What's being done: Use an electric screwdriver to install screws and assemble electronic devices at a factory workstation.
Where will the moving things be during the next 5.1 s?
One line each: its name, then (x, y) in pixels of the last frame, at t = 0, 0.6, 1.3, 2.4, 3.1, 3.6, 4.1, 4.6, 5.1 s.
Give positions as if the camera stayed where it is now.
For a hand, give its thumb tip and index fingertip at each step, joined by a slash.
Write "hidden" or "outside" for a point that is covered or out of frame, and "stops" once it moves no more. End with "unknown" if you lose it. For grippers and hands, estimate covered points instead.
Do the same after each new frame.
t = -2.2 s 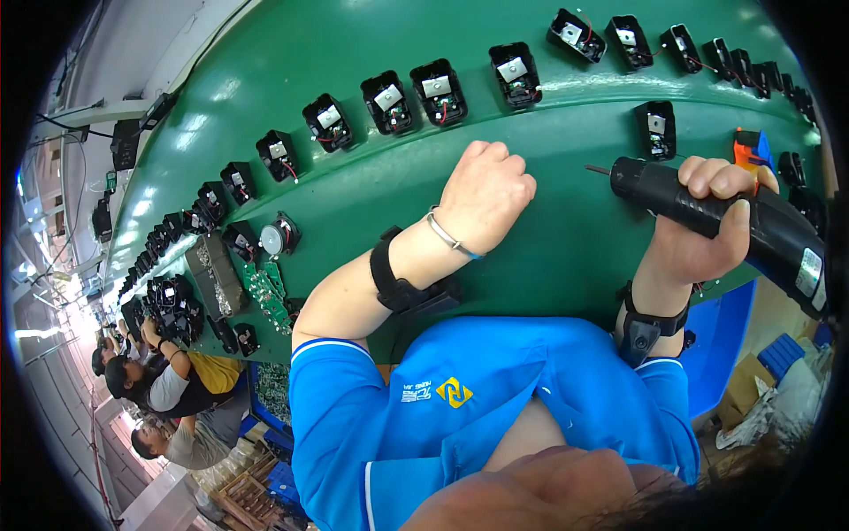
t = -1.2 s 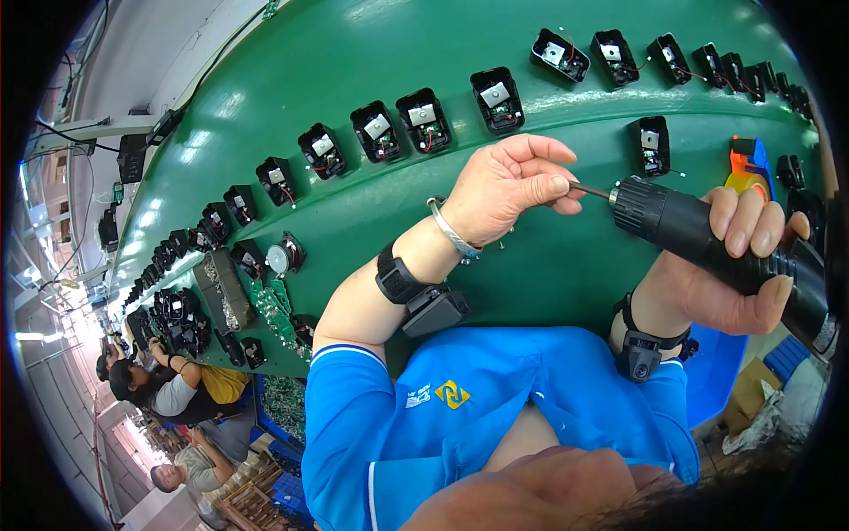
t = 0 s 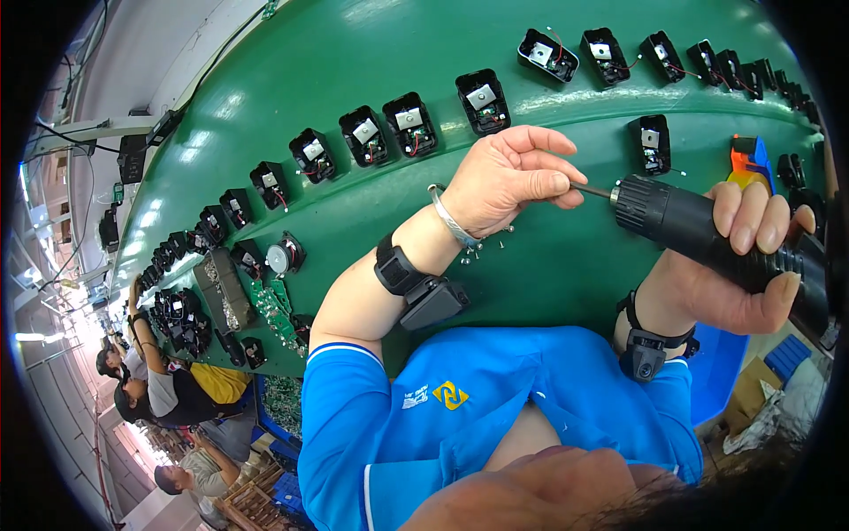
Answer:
black electric screwdriver: (723, 239) (722, 229) (719, 246) (719, 240) (710, 152) (664, 92) (652, 88) (659, 107) (651, 99)
black speaker housing with metal bracket: (548, 56) (548, 56) (548, 56) (548, 56) (533, 76) (526, 94) (515, 101) (507, 111) (498, 111)
small silver screw: (572, 185) (564, 189) (563, 199) (560, 213) (565, 118) (524, 85) (518, 91) (512, 96) (501, 99)
left hand: (560, 178)/(568, 147) (567, 173)/(577, 170) (535, 195)/(548, 203) (557, 243)/(566, 206) (538, 104)/(527, 48) (533, 123)/(528, 62) (523, 133)/(520, 73) (505, 106)/(497, 90) (501, 99)/(492, 79)
right hand: (787, 312)/(807, 213) (784, 274)/(795, 181) (782, 304)/(796, 207) (783, 297)/(792, 191) (762, 161)/(761, 111) (667, 63)/(688, 39) (645, 63)/(663, 36) (678, 86)/(694, 52) unknown

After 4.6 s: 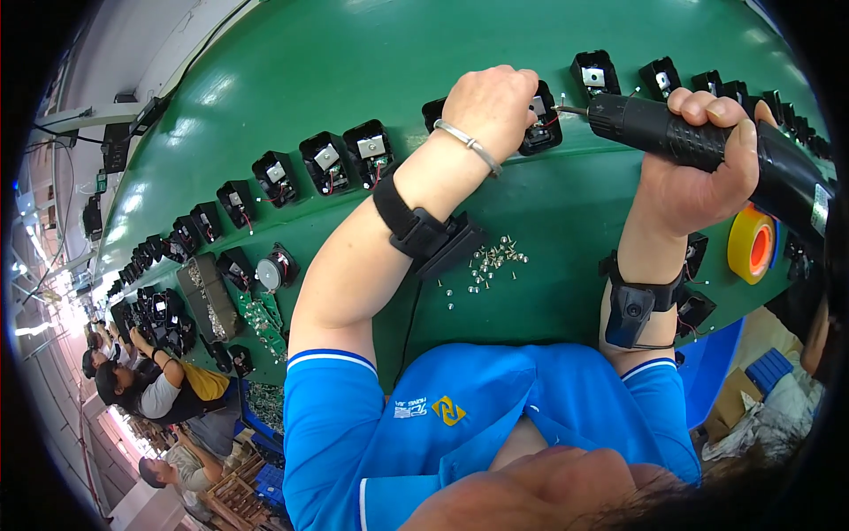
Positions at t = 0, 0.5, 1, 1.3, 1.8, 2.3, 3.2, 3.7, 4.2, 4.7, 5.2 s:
black electric screwdriver: (716, 149) (712, 140) (707, 130) (689, 118) (678, 114) (666, 117) (628, 87) (691, 183) (729, 309) (739, 296) (735, 285)
black speaker housing with metal bracket: (537, 121) (525, 119) (521, 114) (526, 116) (529, 118) (522, 120) (503, 117) (485, 111) (434, 115) stops
small silver screw: (556, 108) (544, 110) (531, 112) hidden hidden hidden hidden hidden hidden hidden hidden
left hand: (529, 113)/(522, 94) (527, 105)/(517, 81) (516, 146)/(515, 74) (529, 147)/(515, 82) (526, 147)/(514, 86) (519, 146)/(507, 88) (502, 147)/(491, 89) (484, 137)/(471, 87) (530, 259)/(532, 251) (544, 215)/(555, 203) (555, 214)/(571, 208)

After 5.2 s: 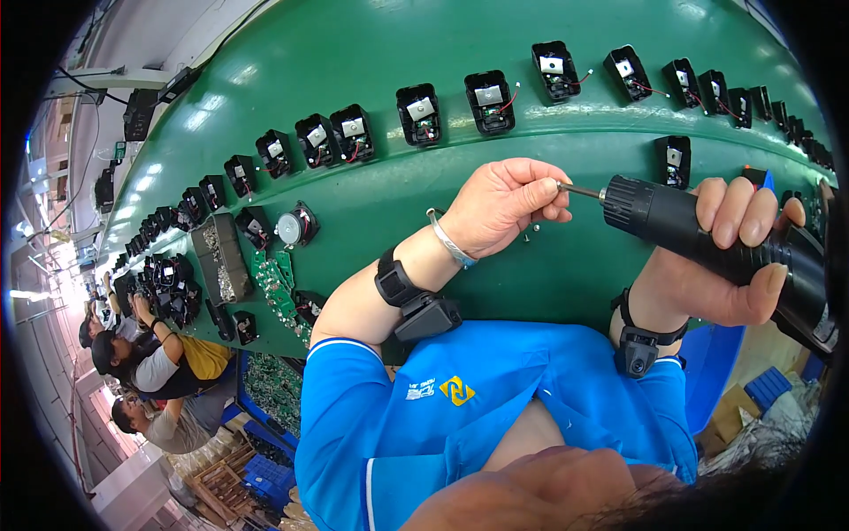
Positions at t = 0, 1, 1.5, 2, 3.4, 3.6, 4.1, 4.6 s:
black electric screwdriver: (719, 242) (669, 96) (651, 91) (638, 88) (711, 245) (726, 249) (721, 241) (716, 240)
black speaker housing with metal bracket: (556, 70) (544, 94) (534, 96) (526, 98) (516, 98) stops
small silver screw: (560, 185) (538, 83) hidden hidden hidden hidden hidden hidden
left hand: (552, 184)/(567, 181) (544, 122)/(538, 69) (535, 123)/(535, 68) (527, 127)/(532, 72) (536, 230)/(537, 224) (569, 180)/(565, 171) (570, 178)/(570, 156) (572, 182)/(577, 168)
right hand: (779, 293)/(799, 204) (683, 77)/(700, 54) (653, 67)/(671, 42) (636, 65)/(654, 37) (736, 253)/(756, 203) (787, 298)/(804, 234) (778, 298)/(796, 217) (775, 293)/(792, 207)

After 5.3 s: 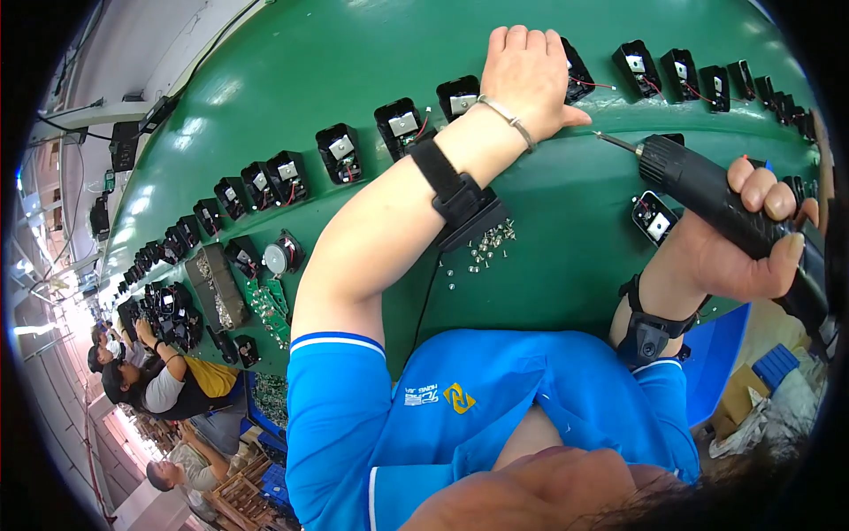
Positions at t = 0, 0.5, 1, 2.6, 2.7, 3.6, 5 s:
black electric screwdriver: (732, 215) (683, 124) (657, 112) (608, 98) (609, 84) (722, 285) (738, 229)
black speaker housing with metal bracket: (573, 73) (533, 106) (522, 109) (494, 118) (486, 111) (415, 94) (415, 94)
black speaker housing with metal bracket: (637, 69) (637, 69) (637, 69) (637, 69) (637, 69) (637, 69) (596, 66)
small silver screw: (597, 134) (534, 100) hidden hidden hidden hidden hidden
small silver screw: hidden hidden hidden hidden hidden (551, 227) (616, 136)
left hand: (582, 105)/(552, 44) (533, 138)/(532, 77) (526, 140)/(524, 79) (501, 142)/(504, 85) (492, 130)/(491, 72) (544, 232)/(547, 222) (598, 97)/(571, 49)
right hand: (796, 264)/(812, 209) (703, 104)/(721, 74) (667, 86)/(687, 54) (559, 76)/(589, 29) (567, 62)/(596, 19) (769, 324)/(800, 242) (798, 298)/(817, 245)

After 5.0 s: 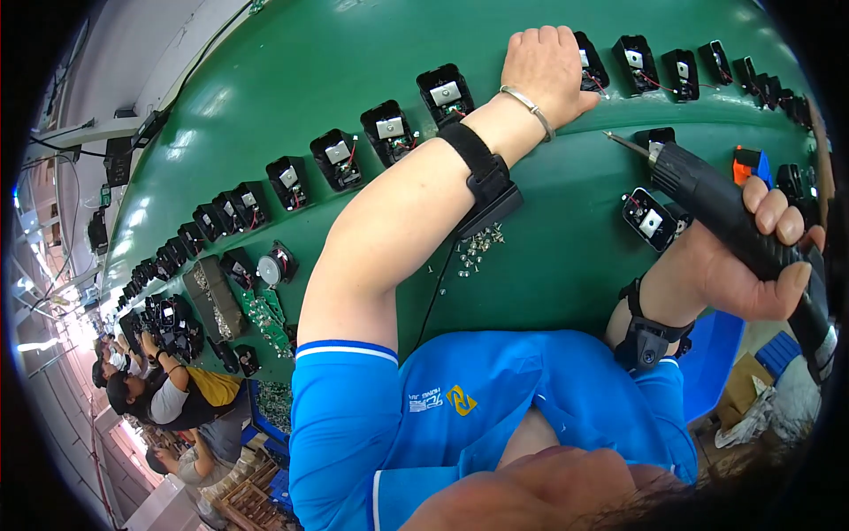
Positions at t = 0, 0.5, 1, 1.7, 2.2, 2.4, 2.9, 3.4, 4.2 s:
black electric screwdriver: (736, 223) (675, 126) (658, 110) (646, 107) (637, 105) (628, 109) (613, 94) (693, 293) (722, 322)
black speaker housing with metal bracket: (588, 64) (529, 111) (522, 112) (518, 115) (512, 116) (509, 117) (491, 115) (478, 102) (478, 102)
small silver screw: (610, 134) (526, 106) hidden hidden hidden hidden hidden hidden hidden
left hand: (590, 94)/(561, 47) (525, 138)/(518, 82) (519, 139)/(515, 81) (513, 142)/(510, 83) (506, 140)/(502, 88) (504, 144)/(504, 81) (491, 143)/(495, 78) (501, 261)/(501, 250) (511, 234)/(516, 223)
right hand: (798, 290)/(816, 236) (689, 103)/(710, 74) (669, 83)/(687, 51) unknown

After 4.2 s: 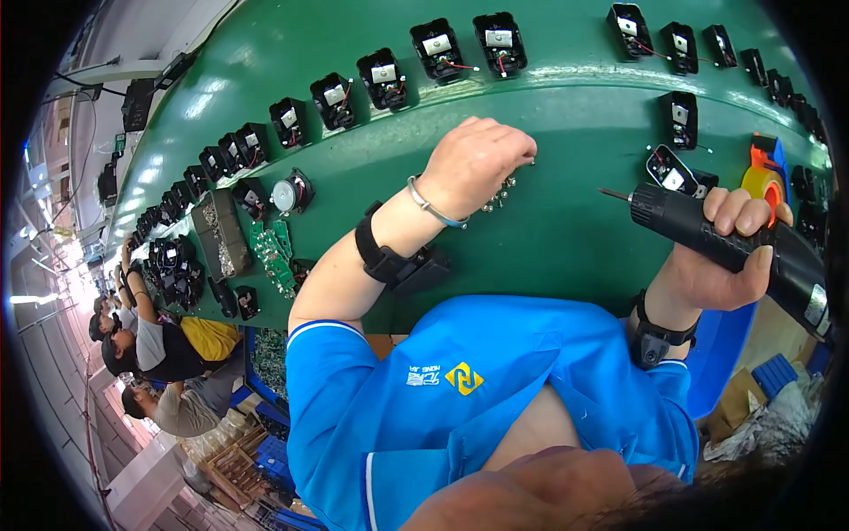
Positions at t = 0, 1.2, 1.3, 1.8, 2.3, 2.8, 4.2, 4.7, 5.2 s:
black electric screwdriver: (730, 242) (745, 273) (749, 282) (778, 308) (783, 283) (739, 181) (727, 170) stops
black speaker housing with metal bracket: (678, 119) (678, 119) (678, 119) (679, 123) (651, 94) (589, 149) (595, 159) stops
small silver screw: (532, 161) hidden hidden (711, 210) (707, 191) (615, 128) (610, 127) (610, 123) hidden
left hand: (522, 165)/(527, 154) (579, 218)/(623, 174) (584, 227)/(631, 178) (689, 141)/(690, 93) (660, 115)/(663, 68) (594, 170)/(607, 100) (596, 177)/(606, 113) stops
right hand: (765, 266)/(778, 206) (764, 351)/(813, 225) (758, 365)/(815, 243) unknown

